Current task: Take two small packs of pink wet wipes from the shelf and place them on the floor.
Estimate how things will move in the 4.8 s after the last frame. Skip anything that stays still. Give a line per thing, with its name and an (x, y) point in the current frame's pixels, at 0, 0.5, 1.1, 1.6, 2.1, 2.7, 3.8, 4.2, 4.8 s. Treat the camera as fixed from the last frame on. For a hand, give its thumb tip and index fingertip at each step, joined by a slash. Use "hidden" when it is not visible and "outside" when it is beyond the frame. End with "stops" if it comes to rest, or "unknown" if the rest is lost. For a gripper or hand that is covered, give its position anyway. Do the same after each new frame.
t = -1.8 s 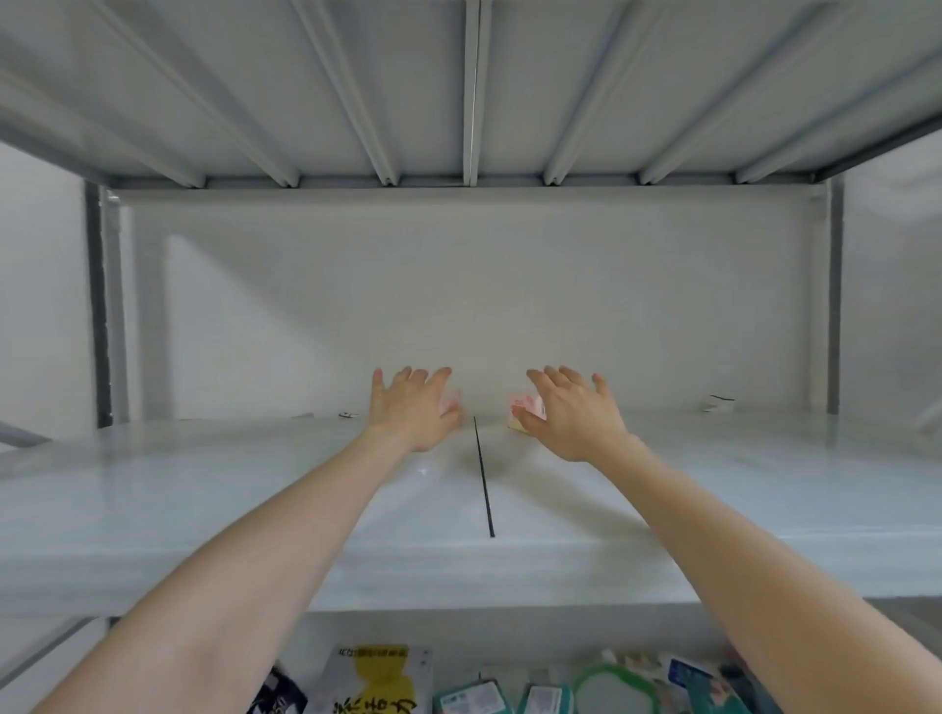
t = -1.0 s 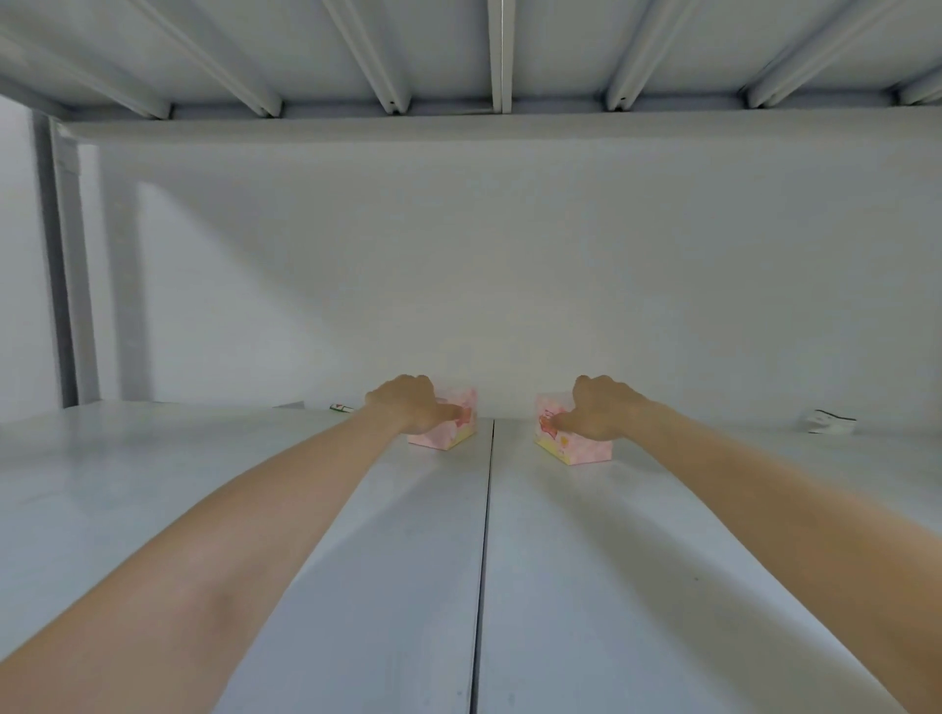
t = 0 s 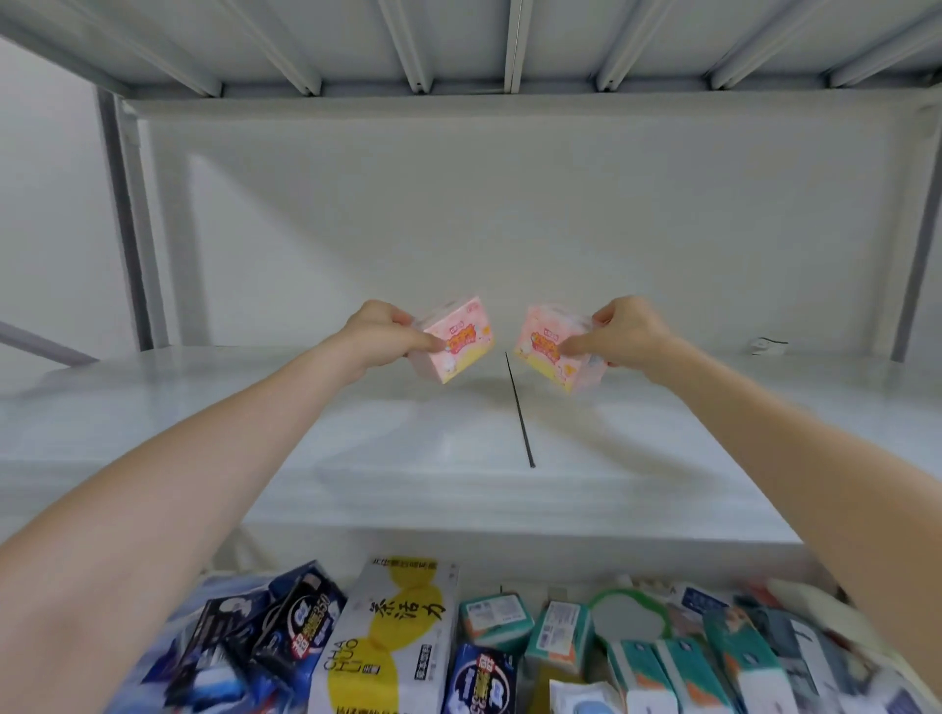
small pink wipes pack: (453, 340) (421, 404) outside hidden hidden outside outside outside outside
small pink wipes pack: (558, 347) (624, 409) outside hidden hidden outside outside outside outside
left hand: (444, 346)/(414, 329) (402, 408)/(380, 359) outside unknown
right hand: (559, 351)/(586, 347) (624, 406)/(675, 371) outside unknown

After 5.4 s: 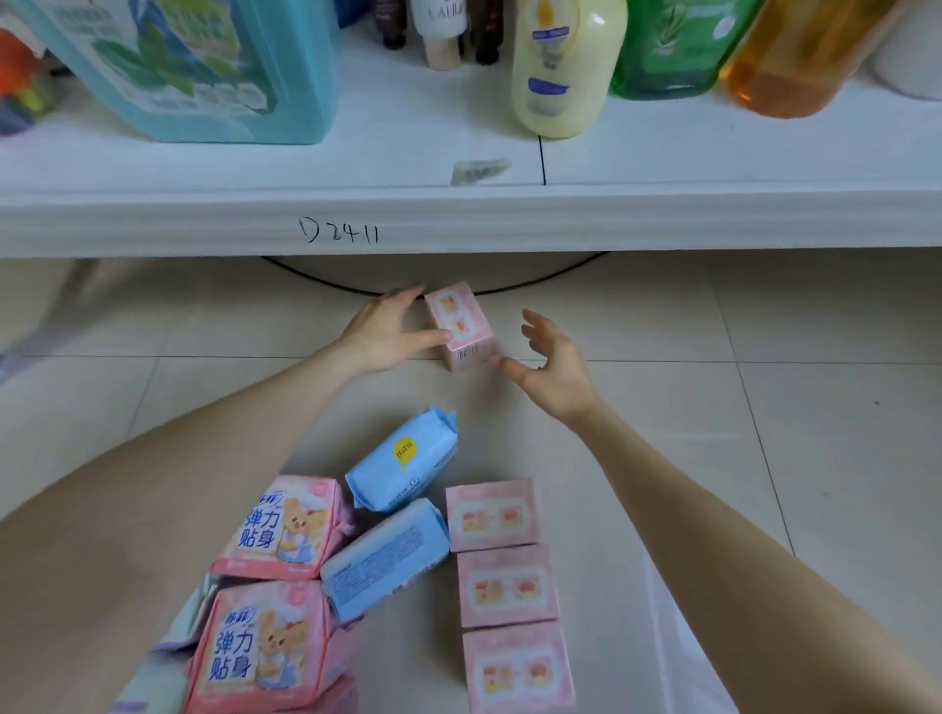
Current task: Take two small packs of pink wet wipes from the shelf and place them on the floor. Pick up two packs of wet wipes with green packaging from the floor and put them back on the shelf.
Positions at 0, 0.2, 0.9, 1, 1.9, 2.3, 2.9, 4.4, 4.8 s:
small pink wipes pack: (461, 325) (461, 324) (497, 408) (501, 425) (510, 485) stops
blue pack with yellow sticker: (402, 459) (402, 459) (402, 465) (399, 477) (398, 496) stops
left hand: (449, 335)/(420, 282) (452, 315)/(425, 276) (466, 406)/(463, 413) (468, 423)/(466, 432) (473, 457)/(474, 446) (400, 487)/(389, 432) outside outside/(5, 482) (117, 541)/(146, 454)
right hand: (494, 357)/(525, 313) (473, 336)/(492, 313) (516, 419)/(505, 395) (524, 436)/(511, 410) (530, 482)/(524, 450) (539, 533)/(555, 479) outside (42, 682)/(123, 571) (145, 641)/(181, 551)

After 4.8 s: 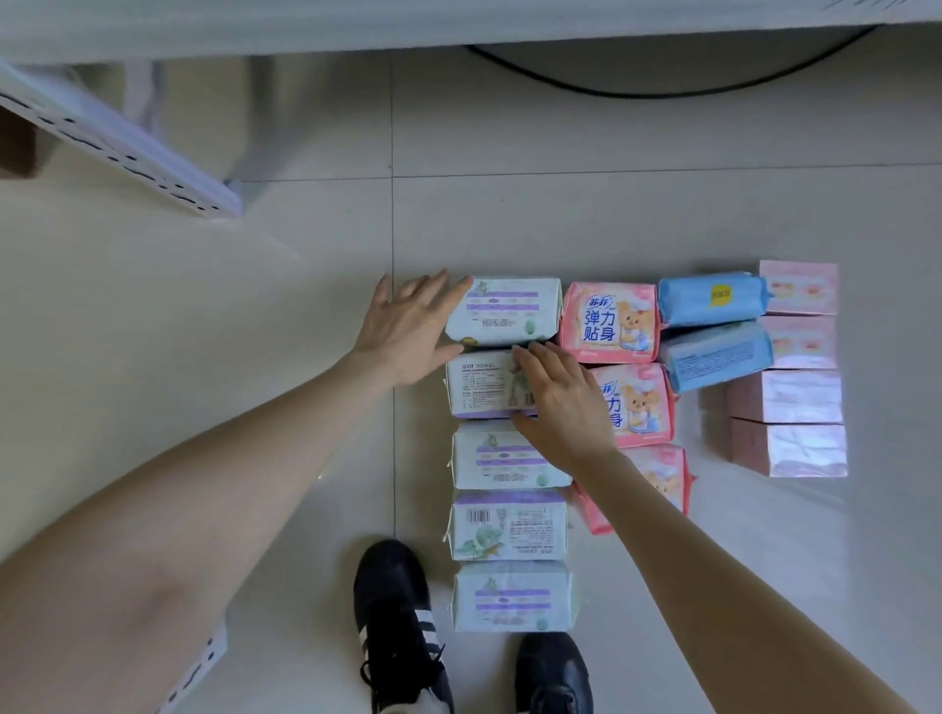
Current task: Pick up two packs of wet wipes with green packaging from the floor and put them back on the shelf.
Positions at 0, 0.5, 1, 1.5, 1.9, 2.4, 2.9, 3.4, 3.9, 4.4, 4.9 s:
pale green and purple wipes pack: (503, 311) (503, 302) (480, 294) (416, 271) (135, 331) hidden hidden hidden hidden hidden hidden
pale green and purple wipes pack: (489, 383) (487, 380) (472, 368) (504, 398) (636, 570) hidden hidden hidden hidden hidden hidden
left hand: (461, 342)/(464, 269) (465, 334)/(473, 264) (450, 318)/(443, 267) (379, 324)/(357, 255) (206, 449)/(109, 278) unknown
right hand: (516, 410)/(520, 348) (516, 401)/(510, 350) (497, 394)/(500, 343) (534, 443)/(546, 371) (725, 711)/(733, 433) unknown

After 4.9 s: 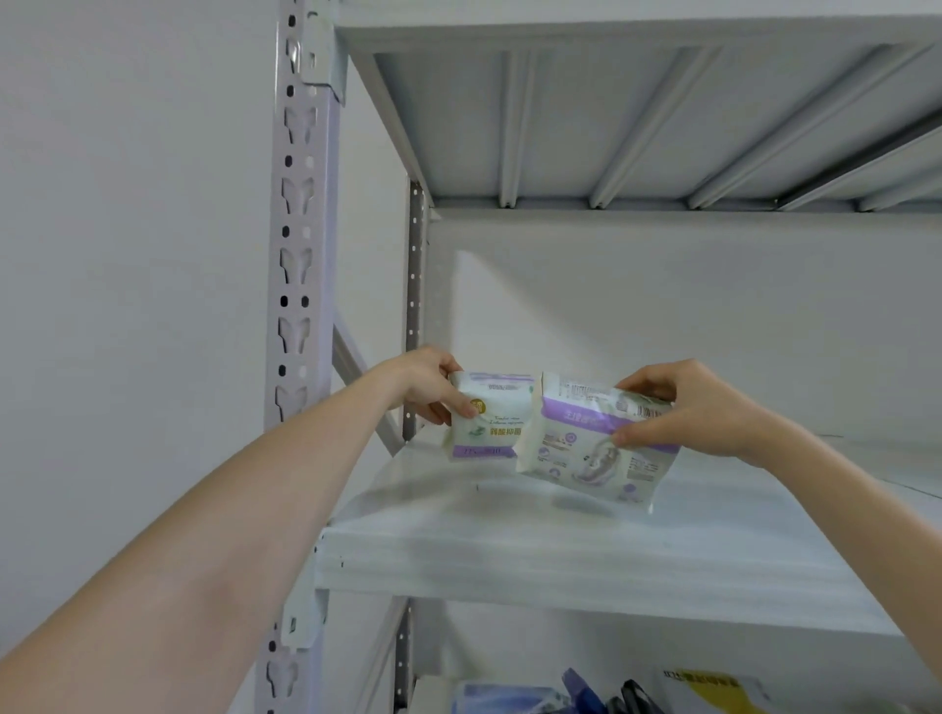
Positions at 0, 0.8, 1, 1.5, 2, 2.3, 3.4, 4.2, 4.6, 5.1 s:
pale green and purple wipes pack: (492, 415) (473, 411) (473, 407) (475, 414) (475, 395) (475, 395) hidden hidden hidden hidden
pale green and purple wipes pack: (599, 440) (556, 435) (547, 435) (531, 434) (504, 433) (491, 434) (483, 433) stops
left hand: (474, 416)/(466, 389) (463, 414)/(459, 405) (459, 417)/(455, 407) (453, 438)/(455, 413) (466, 449)/(475, 423) (457, 450)/(473, 421) (440, 429)/(417, 417) outside unknown
right hand: (613, 441)/(612, 402) (565, 428)/(565, 408) (552, 427)/(552, 409) (551, 435)/(553, 419) (524, 441)/(524, 414) (511, 444)/(502, 420) (527, 434)/(556, 388) outside unknown

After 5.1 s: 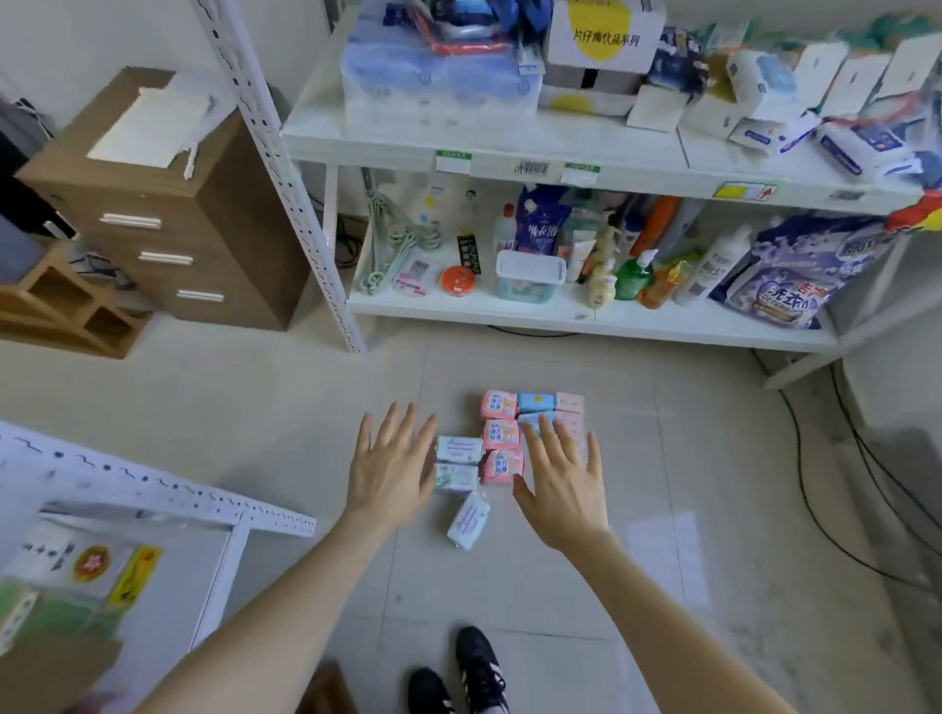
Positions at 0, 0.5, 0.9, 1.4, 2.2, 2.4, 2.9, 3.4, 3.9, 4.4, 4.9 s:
pale green and purple wipes pack: (459, 449) (459, 449) (459, 449) (459, 449) (454, 447) (443, 441) (427, 404) (410, 314) (379, 39) outside hidden
pale green and purple wipes pack: (455, 477) (455, 477) (455, 477) (455, 477) (446, 473) (444, 468) (454, 440) (473, 365) (528, 157) outside outside
left hand: (431, 463)/(431, 412) (445, 463)/(439, 424) (440, 456)/(434, 425) (446, 459)/(445, 430) (441, 455)/(441, 438) (430, 452)/(427, 433) (414, 423)/(403, 400) (394, 346)/(381, 314) (351, 114)/(325, 56) outside unknown
right hand: (514, 466)/(529, 416) (508, 475)/(522, 438) (474, 481)/(483, 449) (459, 497)/(464, 469) (460, 486)/(458, 464) (461, 482)/(457, 459) (467, 460)/(468, 434) (490, 393)/(495, 354) (546, 207)/(555, 134) outside outside

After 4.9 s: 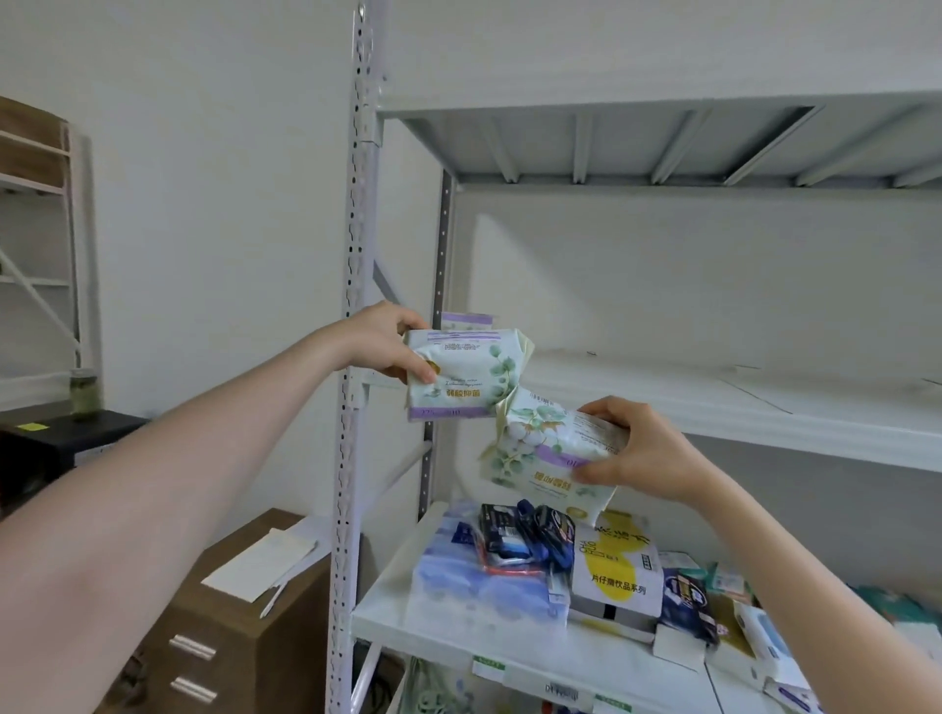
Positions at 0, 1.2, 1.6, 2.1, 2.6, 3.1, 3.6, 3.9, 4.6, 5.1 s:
pale green and purple wipes pack: (465, 372) (449, 330) (449, 334) (447, 334) (429, 315) hidden hidden hidden hidden hidden
pale green and purple wipes pack: (553, 453) (502, 336) (500, 344) (493, 346) (462, 342) (449, 341) (451, 340) (445, 339) (445, 339) hidden
left hand: (432, 381)/(434, 348) (437, 328)/(442, 319) (438, 329)/(445, 322) (440, 326)/(438, 322) (435, 353)/(444, 336) (431, 348)/(438, 329) (436, 346)/(425, 327) (423, 351)/(405, 321) (403, 559)/(404, 515) (456, 712)/(454, 648)
right hand: (574, 479)/(575, 419) (509, 338)/(512, 315) (509, 340)/(507, 322) (501, 340)/(509, 321) (472, 338)/(483, 328) (461, 337)/(482, 318) (462, 334)/(493, 311) (460, 338)/(481, 312) (482, 546)/(499, 507) (544, 702)/(561, 649)

